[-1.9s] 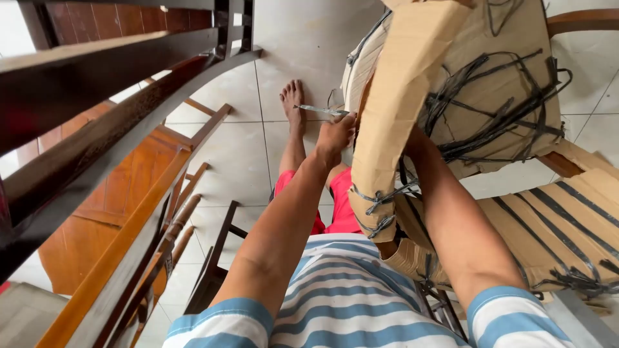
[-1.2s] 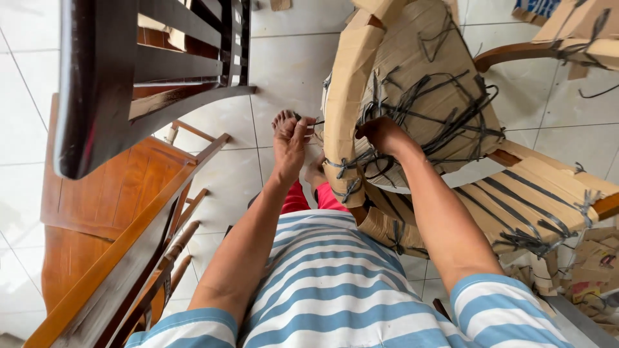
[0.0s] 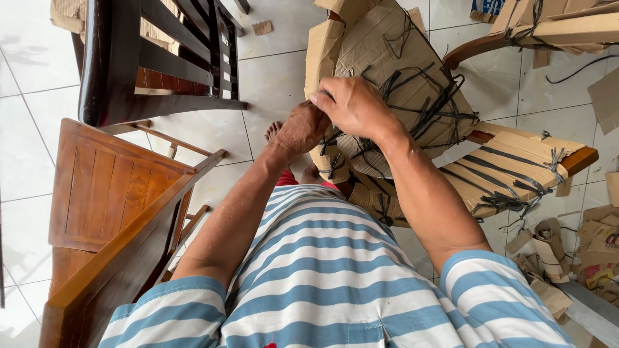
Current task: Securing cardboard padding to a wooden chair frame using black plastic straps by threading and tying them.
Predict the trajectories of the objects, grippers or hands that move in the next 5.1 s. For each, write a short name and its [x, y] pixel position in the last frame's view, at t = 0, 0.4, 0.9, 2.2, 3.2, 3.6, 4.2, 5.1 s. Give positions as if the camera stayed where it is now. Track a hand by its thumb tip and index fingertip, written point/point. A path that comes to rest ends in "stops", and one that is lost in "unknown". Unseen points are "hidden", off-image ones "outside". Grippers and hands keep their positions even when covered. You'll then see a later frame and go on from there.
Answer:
black plastic strap: hidden [315, 75] [310, 77] [345, 100] [322, 106] [313, 92] [320, 95] [319, 105]
left hand: [332, 114]/[327, 123] [322, 91]/[334, 106] [320, 95]/[326, 120] [326, 105]/[331, 102] [324, 101]/[325, 105] [315, 93]/[311, 63] [313, 97]/[315, 69] [311, 125]/[318, 115]
right hand: [319, 95]/[324, 107] [349, 82]/[342, 76] [314, 103]/[316, 96] [381, 89]/[382, 89] [322, 112]/[330, 101] [324, 107]/[321, 97] [326, 108]/[327, 108] [322, 115]/[319, 121]

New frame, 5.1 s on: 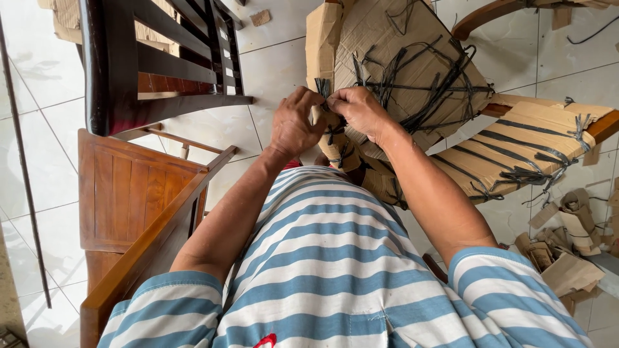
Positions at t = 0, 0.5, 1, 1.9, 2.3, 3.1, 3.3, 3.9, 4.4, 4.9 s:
black plastic strap: [323, 93] [322, 100] [320, 107] [321, 104] [321, 103] [321, 103] [324, 102] [330, 102] [328, 86] [325, 86]
left hand: [316, 114]/[323, 103] [322, 115]/[316, 116] [317, 121]/[317, 119] [317, 108]/[316, 125] [301, 98]/[307, 101] [307, 99]/[309, 111] [300, 91]/[307, 104] [309, 101]/[323, 92] [333, 96]/[318, 106] [336, 97]/[337, 94]
right hand: [327, 103]/[324, 109] [326, 105]/[325, 107] [329, 100]/[327, 102] [329, 97]/[328, 101] [333, 99]/[332, 99] [342, 97]/[342, 102] [343, 98]/[343, 102] [357, 103]/[362, 99] [371, 46]/[367, 25] [333, 84]/[337, 93]

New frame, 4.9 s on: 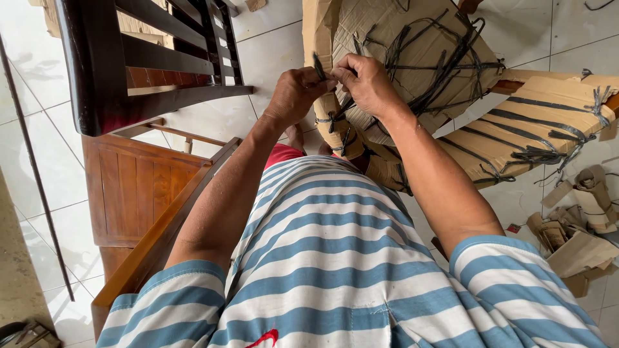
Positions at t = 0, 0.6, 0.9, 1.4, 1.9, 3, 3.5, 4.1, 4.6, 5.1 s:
black plastic strap: [323, 73] [312, 67] [326, 61] [320, 80] [322, 82] [325, 88] [327, 89] [325, 89] [327, 91] [333, 87]
folded cardboard padding strip: [319, 56] [319, 56] [319, 56] [319, 56] [319, 56] [319, 56] [319, 56] [319, 56] [319, 56] [381, 55]
left hand: [335, 84]/[337, 81] [320, 70]/[317, 87] [322, 75]/[316, 65] [320, 93]/[320, 68] [314, 86]/[316, 70] [319, 93]/[315, 95] [307, 98]/[309, 98] [304, 99]/[304, 100] [313, 105]/[307, 97] [336, 48]/[299, 13]
right hand: [332, 71]/[336, 80] [323, 84]/[323, 72] [326, 75]/[332, 77] [332, 75]/[328, 74] [331, 84]/[323, 80] [328, 81]/[333, 85] [338, 78]/[344, 85] [339, 76]/[346, 85] [343, 80]/[344, 88] [394, 103]/[388, 110]

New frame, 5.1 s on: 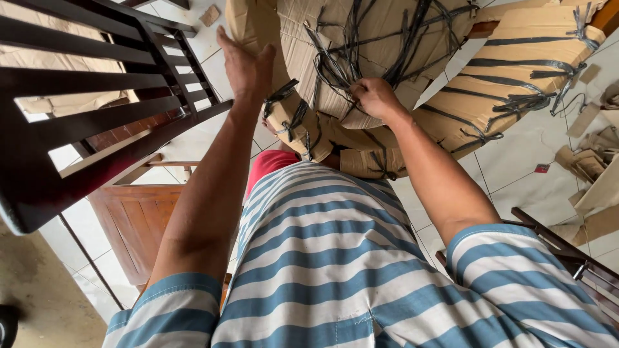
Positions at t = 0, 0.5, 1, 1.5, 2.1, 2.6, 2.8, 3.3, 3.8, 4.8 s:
black plastic strap: hidden hidden hidden [346, 45] [393, 32] [388, 37] [389, 36] [391, 13] [347, 73] [327, 86]
folded cardboard padding strip: [269, 70] [270, 58] [270, 54] [273, 57] [272, 67] [270, 66] stops
left hand: [268, 51]/[220, 28] [259, 51]/[252, 42] [257, 49]/[252, 43] [257, 46]/[255, 47] [259, 52]/[253, 45] [265, 55]/[249, 45] [275, 47]/[227, 21] [391, 108]/[386, 122] [344, 72]/[351, 65] [271, 61]/[291, 65]
right hand: [352, 86]/[349, 94] [376, 85]/[369, 91] [346, 95]/[342, 90] [353, 59]/[346, 61] [417, 65]/[412, 47] [422, 70]/[417, 54] [422, 71]/[417, 54] [410, 56]/[407, 31] [385, 93]/[371, 81] [382, 106]/[371, 101]

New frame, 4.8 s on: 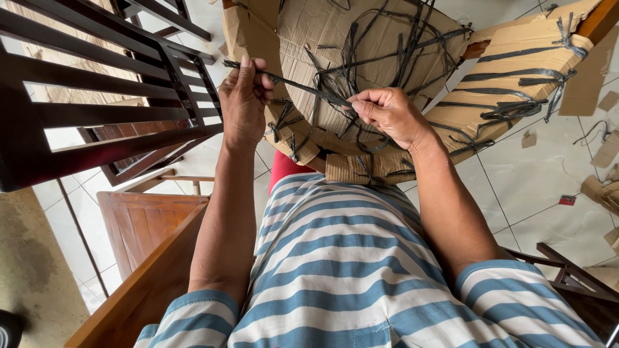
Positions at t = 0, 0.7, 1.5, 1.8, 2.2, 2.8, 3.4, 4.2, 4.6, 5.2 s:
black plastic strap: [300, 85] [352, 35] [288, 73] [275, 85] [260, 99] [269, 89] [257, 89] [263, 69] [255, 61] [244, 53]
left hand: [245, 59]/[265, 64] [193, 85]/[209, 89] [214, 181]/[220, 187] [227, 164]/[233, 168] [241, 115]/[250, 118] [250, 85]/[259, 85] [224, 79]/[235, 84] [209, 56]/[221, 61] [233, 50]/[242, 61] [243, 54]/[251, 62]
right hand: [355, 106]/[347, 103] [380, 55]/[378, 54] [300, 69]/[303, 75] [281, 79]/[285, 78] [281, 94]/[283, 93] [301, 100]/[302, 101] [318, 93]/[320, 95] [292, 70]/[300, 77] [265, 59]/[274, 68] [215, 40]/[221, 49]

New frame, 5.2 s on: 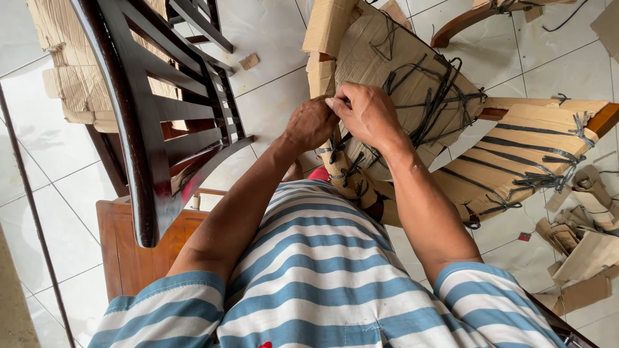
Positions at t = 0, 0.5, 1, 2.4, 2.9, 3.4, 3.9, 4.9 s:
black plastic strap: [341, 107] [336, 101] [338, 102] [326, 102] [325, 110] [322, 109] [325, 110] [334, 105]
left hand: [338, 107]/[337, 112] [335, 102]/[331, 119] [330, 93]/[331, 109] [321, 102]/[323, 87] [331, 119]/[320, 113] [311, 114]/[308, 116] [304, 119]/[305, 122] [336, 106]/[337, 102]
right hand: [335, 101]/[337, 108] [336, 95]/[335, 95] [355, 91]/[350, 83] [325, 104]/[322, 114] [328, 107]/[327, 116] [334, 107]/[332, 105] [356, 106]/[357, 107] [336, 96]/[338, 104]

